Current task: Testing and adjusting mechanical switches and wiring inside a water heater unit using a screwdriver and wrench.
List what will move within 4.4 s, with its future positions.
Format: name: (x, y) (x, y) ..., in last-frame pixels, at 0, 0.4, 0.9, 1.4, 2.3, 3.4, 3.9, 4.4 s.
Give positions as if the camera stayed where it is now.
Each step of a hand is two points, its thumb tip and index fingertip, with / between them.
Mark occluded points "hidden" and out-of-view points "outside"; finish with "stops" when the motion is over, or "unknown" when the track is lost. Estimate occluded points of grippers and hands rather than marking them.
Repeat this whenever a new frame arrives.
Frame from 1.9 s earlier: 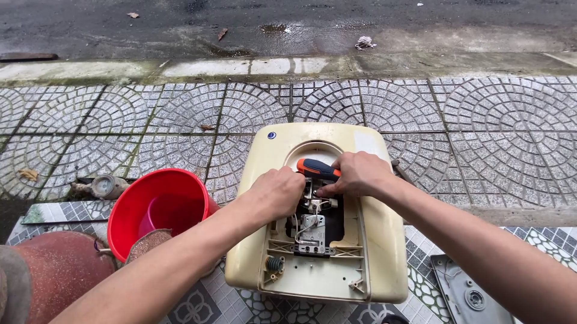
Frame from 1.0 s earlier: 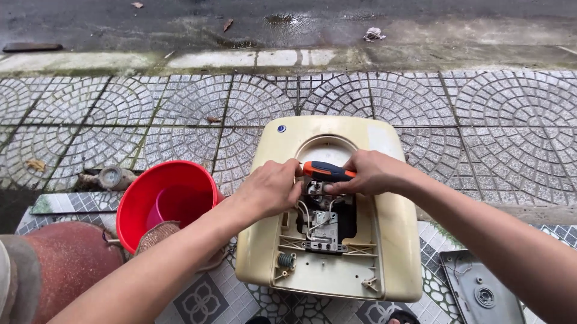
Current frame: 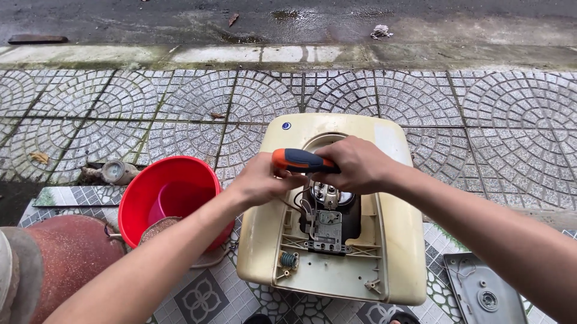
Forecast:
orange and blue screwdriver with small steel wrench: (323, 165) (319, 169) (331, 154) (335, 156) (319, 155) (344, 132) (392, 140) (332, 206)
brown and white wires with connectors: (296, 200) (289, 206) (300, 200) (279, 192) (289, 173) (275, 192) (282, 187) (288, 187)
left hand: (310, 180)/(305, 175) (285, 184)/(310, 172) (306, 166)/(301, 204) (274, 113)/(271, 154) (287, 82)/(294, 122) (270, 127)/(284, 147) (287, 125)/(287, 146) (291, 119)/(297, 142)
right hand: (315, 176)/(323, 176) (317, 177)/(321, 170) (311, 166)/(314, 160) (309, 163)/(326, 166) (297, 169)/(312, 170) (316, 143)/(322, 149) (363, 143)/(382, 150) (339, 205)/(319, 195)

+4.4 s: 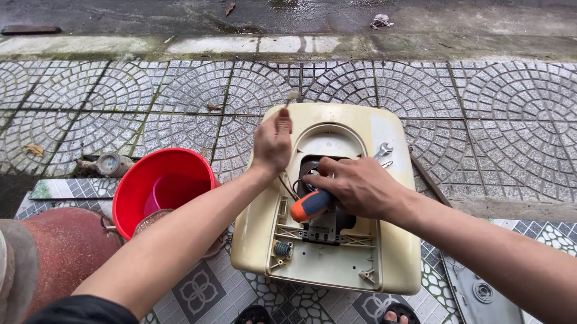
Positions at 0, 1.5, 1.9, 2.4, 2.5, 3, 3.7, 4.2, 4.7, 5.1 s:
orange and blue screwdriver with small steel wrench: (326, 197) (371, 172) (371, 134) (357, 158) (356, 161) (358, 159) (361, 161) (369, 153) (366, 155) (363, 163)
brown and white wires with connectors: (282, 178) (287, 173) (290, 172) (290, 169) (292, 171) (302, 183) (304, 177) (292, 177) (302, 189) (307, 185)
left hand: (285, 109)/(292, 132) (307, 171)/(304, 150) (311, 166)/(314, 131) (303, 159)/(314, 131) (302, 165)/(312, 129) (297, 209)/(314, 195) (316, 230)/(305, 227) (302, 153)/(301, 158) (298, 197)/(295, 194) (298, 213)/(298, 203)
right hand: (334, 196)/(313, 186) (364, 175)/(360, 167) (345, 150)/(351, 147) (354, 169)/(355, 162) (356, 170)/(356, 165) (353, 170)/(354, 165) (349, 171)/(353, 168) (348, 165)/(368, 170) (344, 165)/(365, 169) (347, 171)/(357, 169)

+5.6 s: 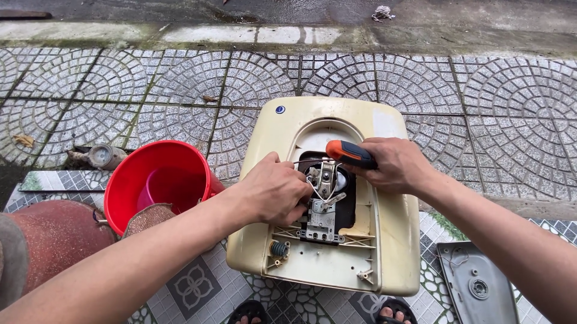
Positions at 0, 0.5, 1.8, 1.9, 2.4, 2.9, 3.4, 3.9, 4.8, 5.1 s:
orange and blue screwdriver with small steel wrench: (365, 159) (365, 159) (365, 160) (366, 160) (369, 163) (365, 164) (366, 267) (379, 272) (384, 270) (383, 254)
brown and white wires with connectors: (307, 182) (293, 181) (302, 176) (302, 176) (302, 175) (299, 170) (298, 170) (300, 176) (301, 174) (301, 171)
left hand: (301, 208)/(298, 202) (288, 204)/(287, 198) (295, 220)/(296, 212) (295, 218)/(294, 214) (293, 221)/(290, 213) (288, 213)/(286, 205) (296, 216)/(294, 207) (300, 225)/(295, 216) (302, 217)/(289, 216) (306, 217)/(289, 210)
right hand: (350, 169)/(359, 167) (350, 168)/(360, 166) (354, 170)/(361, 166) (355, 170)/(361, 167) (357, 172)/(362, 168) (355, 173)/(360, 166) (349, 263)/(369, 252) (360, 262)/(383, 256) (370, 263)/(382, 251) (362, 255)/(380, 241)

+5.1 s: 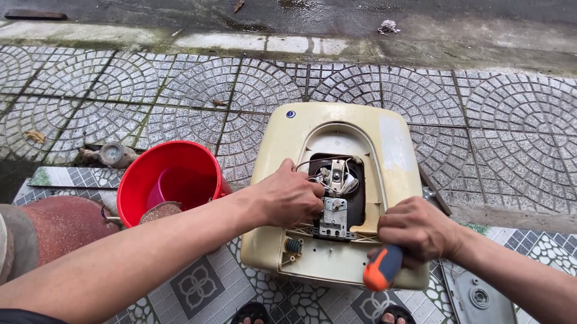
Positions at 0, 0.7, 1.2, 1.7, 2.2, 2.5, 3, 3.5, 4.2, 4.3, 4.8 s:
orange and blue screwdriver with small steel wrench: (391, 255) (376, 177) (381, 174) (383, 174) (382, 174) (382, 175) (383, 176) (379, 170) (400, 136) (414, 128) (441, 123)
brown and white wires with connectors: (312, 174) (311, 176) (310, 178) (312, 177) (311, 177) (311, 177) (309, 167) (319, 154) (327, 122) (329, 124) (347, 120)
left hand: (315, 219)/(299, 210) (306, 218)/(302, 214) (306, 218)/(303, 216) (304, 216)/(303, 216) (304, 218)/(305, 218) (305, 218)/(305, 218) (302, 215)/(301, 210) (321, 160)/(317, 154) (323, 189)/(320, 191) (320, 195)/(315, 199) (311, 171)/(298, 178)
right hand: (371, 256)/(388, 243) (375, 181)/(379, 178) (378, 173)/(385, 181) (376, 172)/(385, 180) (375, 170)/(386, 182) (374, 172)/(385, 181) (376, 172)/(387, 181) (368, 172)/(376, 172) (367, 139)/(370, 144) (380, 123)/(381, 136) (398, 116)/(398, 121)

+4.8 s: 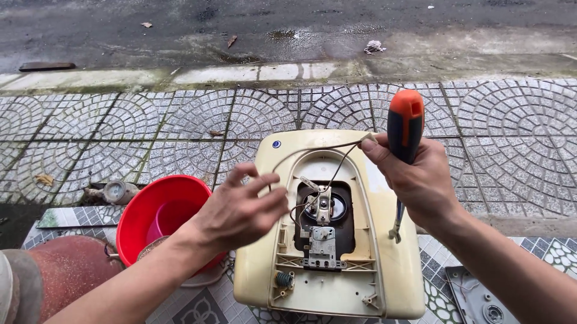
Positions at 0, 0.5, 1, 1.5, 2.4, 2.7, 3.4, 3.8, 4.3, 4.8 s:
orange and blue screwdriver with small steel wrench: (405, 146) (411, 150) (415, 156) (409, 168) (398, 190) (386, 201) (339, 274) (325, 285) (343, 258) (354, 266)
brown and white wires with connectors: (317, 148) (321, 150) (319, 162) (315, 176) (316, 197) (308, 212) (301, 255) (272, 216) (281, 204) (287, 203)
left hand: (288, 200)/(277, 207) (293, 203)/(296, 206) (299, 191)/(293, 170) (302, 210)/(307, 202) (295, 219)/(307, 218) (287, 234)/(308, 236) (313, 249)/(302, 236) (311, 249)/(279, 272) (292, 241)/(291, 243) (285, 249)/(293, 250)
right hand: (364, 141)/(365, 146) (364, 144)/(372, 144) (373, 155)/(377, 151) (367, 171)/(368, 162) (361, 199)/(356, 188) (354, 220)/(347, 210) (337, 263)/(345, 264) (319, 260)/(330, 265) (341, 250)/(343, 246) (354, 265)/(354, 260)

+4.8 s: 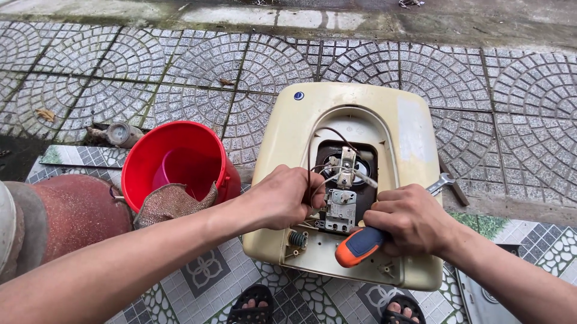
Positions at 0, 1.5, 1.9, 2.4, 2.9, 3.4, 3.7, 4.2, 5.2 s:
brown and white wires with connectors: (311, 162) (323, 167) (329, 164) (321, 159) (315, 157) (319, 157) (318, 156) stops
left hand: (304, 210)/(314, 213) (312, 203)/(313, 199) (314, 200)/(319, 178) (314, 199)/(305, 205) (323, 200)/(307, 209) (320, 194)/(304, 203) (316, 193)/(301, 204) (315, 188)/(300, 199) (316, 190)/(304, 199)

